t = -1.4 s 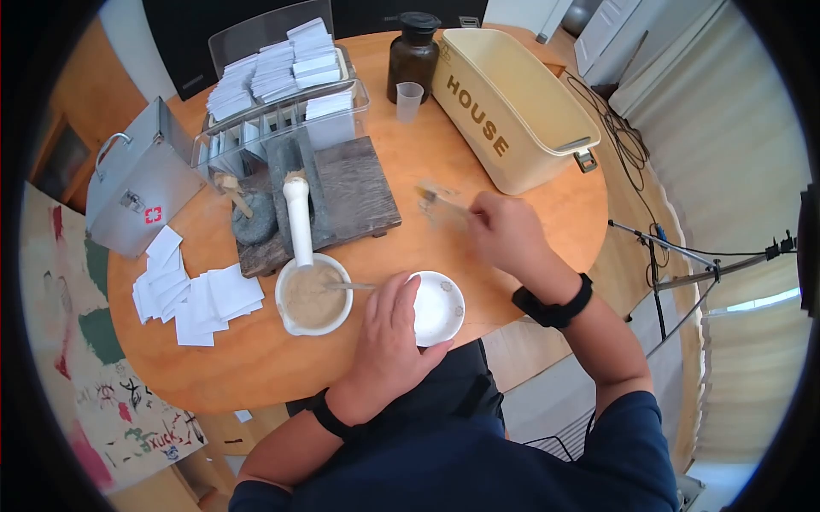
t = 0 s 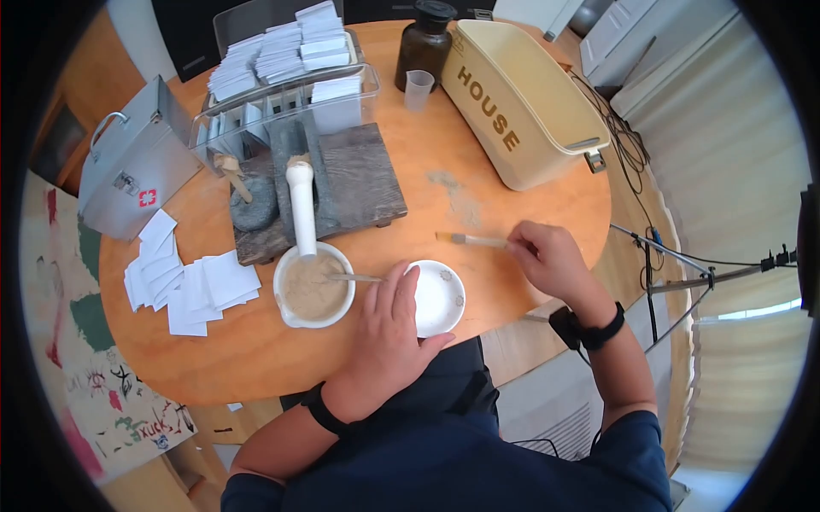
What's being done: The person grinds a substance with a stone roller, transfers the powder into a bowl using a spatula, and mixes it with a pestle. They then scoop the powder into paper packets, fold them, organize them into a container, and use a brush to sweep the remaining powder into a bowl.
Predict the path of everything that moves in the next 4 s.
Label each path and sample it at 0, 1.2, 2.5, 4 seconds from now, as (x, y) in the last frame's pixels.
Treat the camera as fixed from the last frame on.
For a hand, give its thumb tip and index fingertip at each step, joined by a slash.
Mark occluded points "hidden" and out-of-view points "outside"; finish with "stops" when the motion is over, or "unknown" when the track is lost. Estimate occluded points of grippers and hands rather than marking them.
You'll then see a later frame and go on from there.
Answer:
small wooden-handled brush: (484, 241) (538, 239) (517, 205) (497, 226)
right hand: (515, 242)/(517, 239) (559, 231)/(558, 227) (531, 227)/(535, 231) (523, 245)/(526, 247)

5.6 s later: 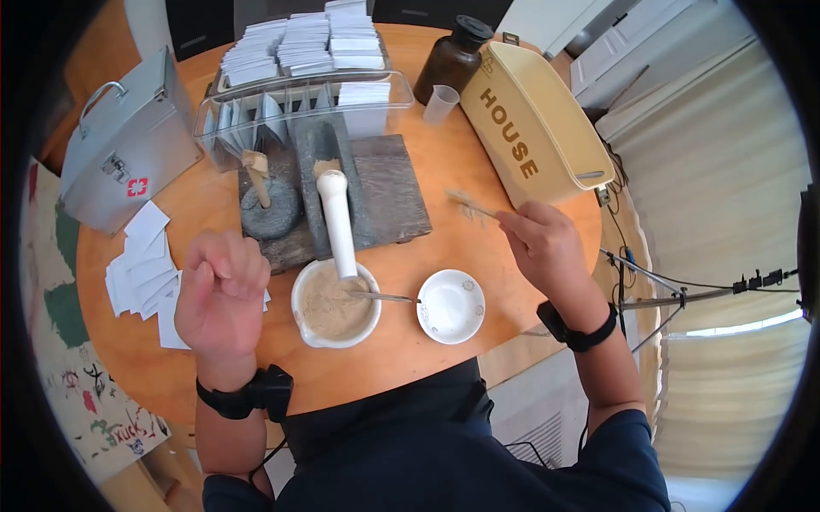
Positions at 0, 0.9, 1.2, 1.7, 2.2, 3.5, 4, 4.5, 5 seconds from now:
small wooden-handled brush: (484, 211) (486, 185) (481, 195) (495, 182) (506, 203) (530, 228) (532, 230) (523, 233) (539, 236)
right hand: (507, 226)/(498, 217) (510, 201)/(502, 194) (503, 203)/(497, 199) (517, 191)/(513, 190) (526, 212)/(522, 207) (553, 243)/(553, 235) (546, 244)/(545, 238) (541, 250)/(540, 243) (557, 251)/(559, 244)

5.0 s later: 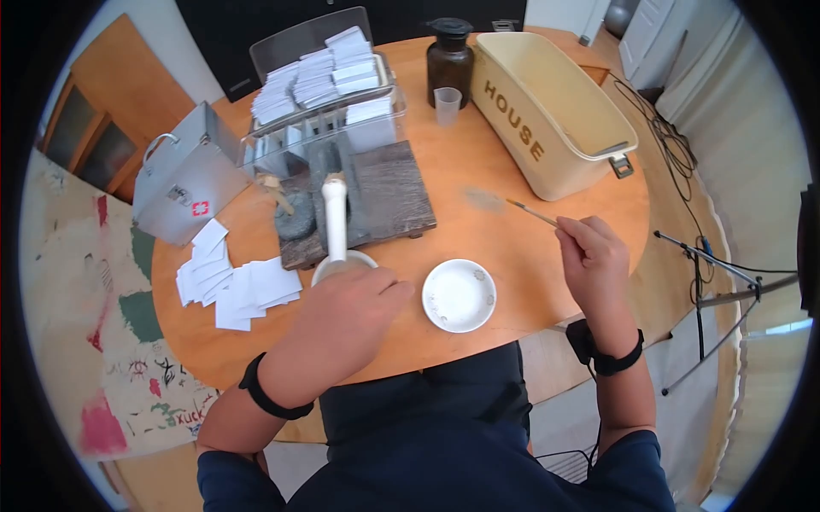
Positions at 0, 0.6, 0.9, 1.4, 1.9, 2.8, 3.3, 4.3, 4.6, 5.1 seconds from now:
small wooden-handled brush: (539, 216) (533, 221) (538, 225) (549, 237) (553, 238) (542, 227) (508, 244) (540, 217) (537, 221) (518, 218)
thin metal spatula: (387, 288) (335, 282) (304, 278) (246, 270) (425, 147) (444, 192) (410, 251) (453, 205) (452, 210) (458, 213)
left hand: (382, 311)/(399, 293) (357, 308)/(359, 299) (307, 321)/(308, 310) (213, 285)/(206, 284) (409, 117)/(406, 119) (417, 186)/(415, 192) (408, 290)/(407, 297) (445, 220)/(448, 208) (447, 222)/(450, 213) (453, 226)/(454, 212)
right hand: (564, 232)/(564, 223) (567, 234)/(565, 227) (565, 236)/(563, 229) (572, 251)/(573, 243) (574, 255)/(577, 259) (564, 249)/(563, 248) (522, 272)/(517, 274) (557, 233)/(554, 226) (555, 236)/(550, 228) (534, 233)/(531, 228)

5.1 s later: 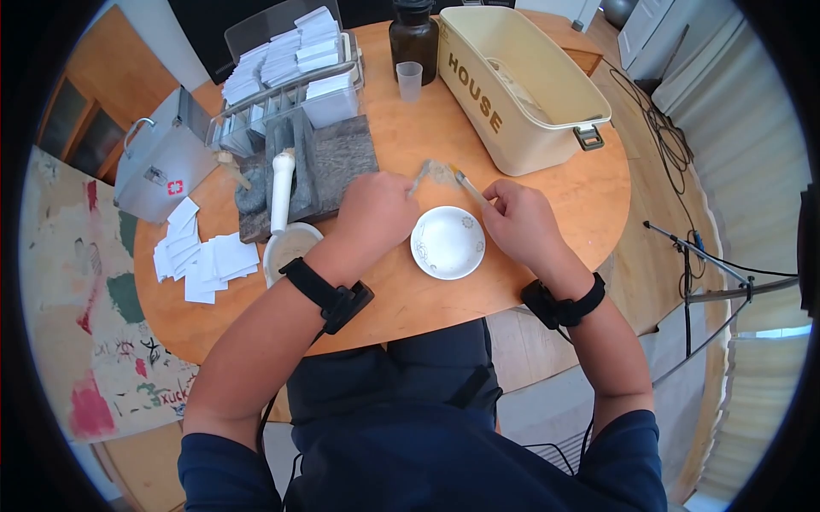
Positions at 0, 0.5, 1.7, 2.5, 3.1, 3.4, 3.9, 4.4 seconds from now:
small wooden-handled brush: (474, 192) (461, 190) (494, 216) (493, 206) (478, 198) (470, 200) (457, 195) (477, 188)
thin metal spatula: (414, 187) (416, 189) (418, 252) (404, 190) (412, 194) stops
left hand: (402, 199)/(406, 186) (406, 202)/(410, 189) (386, 277)/(396, 262) (392, 215)/(397, 206) (403, 216)/(403, 215) (407, 215)/(408, 205) (405, 212)/(409, 200) (400, 209)/(402, 199)
right hand: (490, 207)/(489, 203) (477, 206)/(477, 197) (518, 245)/(516, 236) (512, 226)/(508, 219) (499, 217)/(497, 211) (486, 216)/(485, 209) (477, 211)/(474, 202) (499, 212)/(496, 203)

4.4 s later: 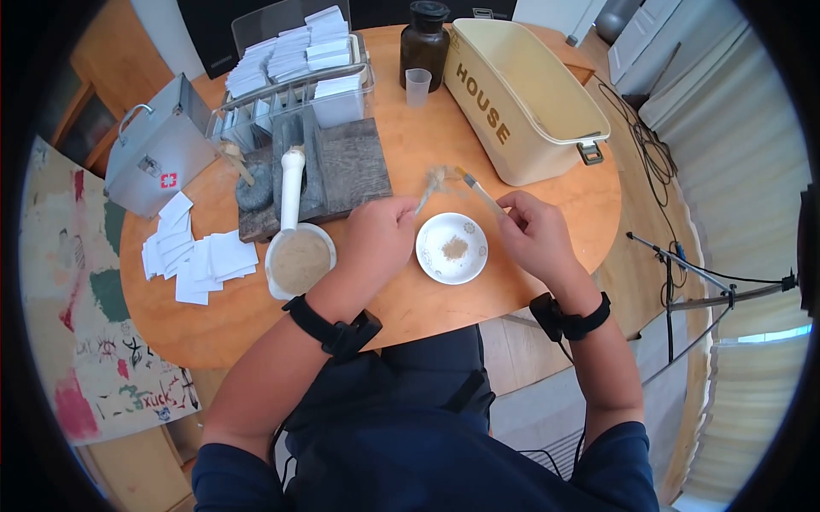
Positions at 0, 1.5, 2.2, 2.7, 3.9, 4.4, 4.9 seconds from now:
small wooden-handled brush: (484, 196) (472, 183) (475, 190) (468, 201) (478, 201) (474, 194) (498, 235)
thin metal spatula: (422, 202) (405, 191) (415, 192) (420, 195) (418, 200) (421, 200) (422, 240)
left hand: (410, 213)/(411, 204) (392, 222)/(396, 214) (401, 214)/(403, 214) (407, 212)/(406, 212) (407, 210)/(407, 212) (409, 206)/(408, 204) (396, 261)/(407, 245)
right hand: (505, 219)/(502, 211) (498, 198)/(500, 197) (502, 207)/(499, 199) (487, 217)/(485, 210) (498, 217)/(495, 212) (495, 211)/(491, 204) (525, 261)/(520, 253)

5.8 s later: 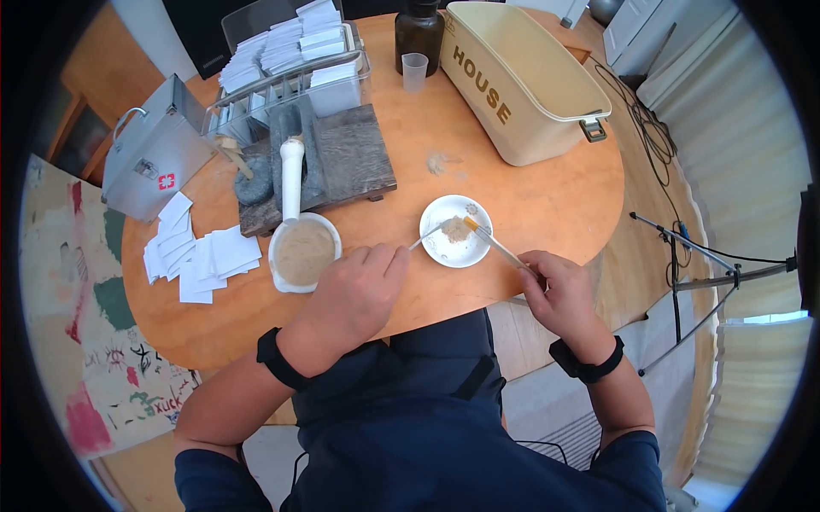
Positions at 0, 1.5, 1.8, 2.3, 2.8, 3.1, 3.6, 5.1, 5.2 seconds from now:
small wooden-handled brush: (501, 250) (492, 183) (499, 183) (502, 182) (509, 178) (501, 184) (484, 133) (425, 118) (418, 119)
thin metal spatula: (422, 239) (406, 187) (403, 189) (402, 189) (394, 192) (395, 191) (392, 193) (386, 197) (385, 197)
left hand: (386, 280)/(398, 252) (390, 208)/(390, 209) (385, 213)/(387, 209) (386, 212)/(388, 211) (378, 216)/(381, 214) (375, 214)/(377, 212) (374, 218)/(378, 218) (364, 229)/(371, 226) (364, 232)/(369, 229)
right hand: (527, 269)/(526, 262) (525, 190)/(522, 185) (531, 191)/(528, 188) (525, 197)/(528, 199) (534, 192)/(535, 193) (523, 198)/(525, 199) (499, 148)/(502, 148) (443, 123)/(442, 121) (434, 126)/(432, 123)

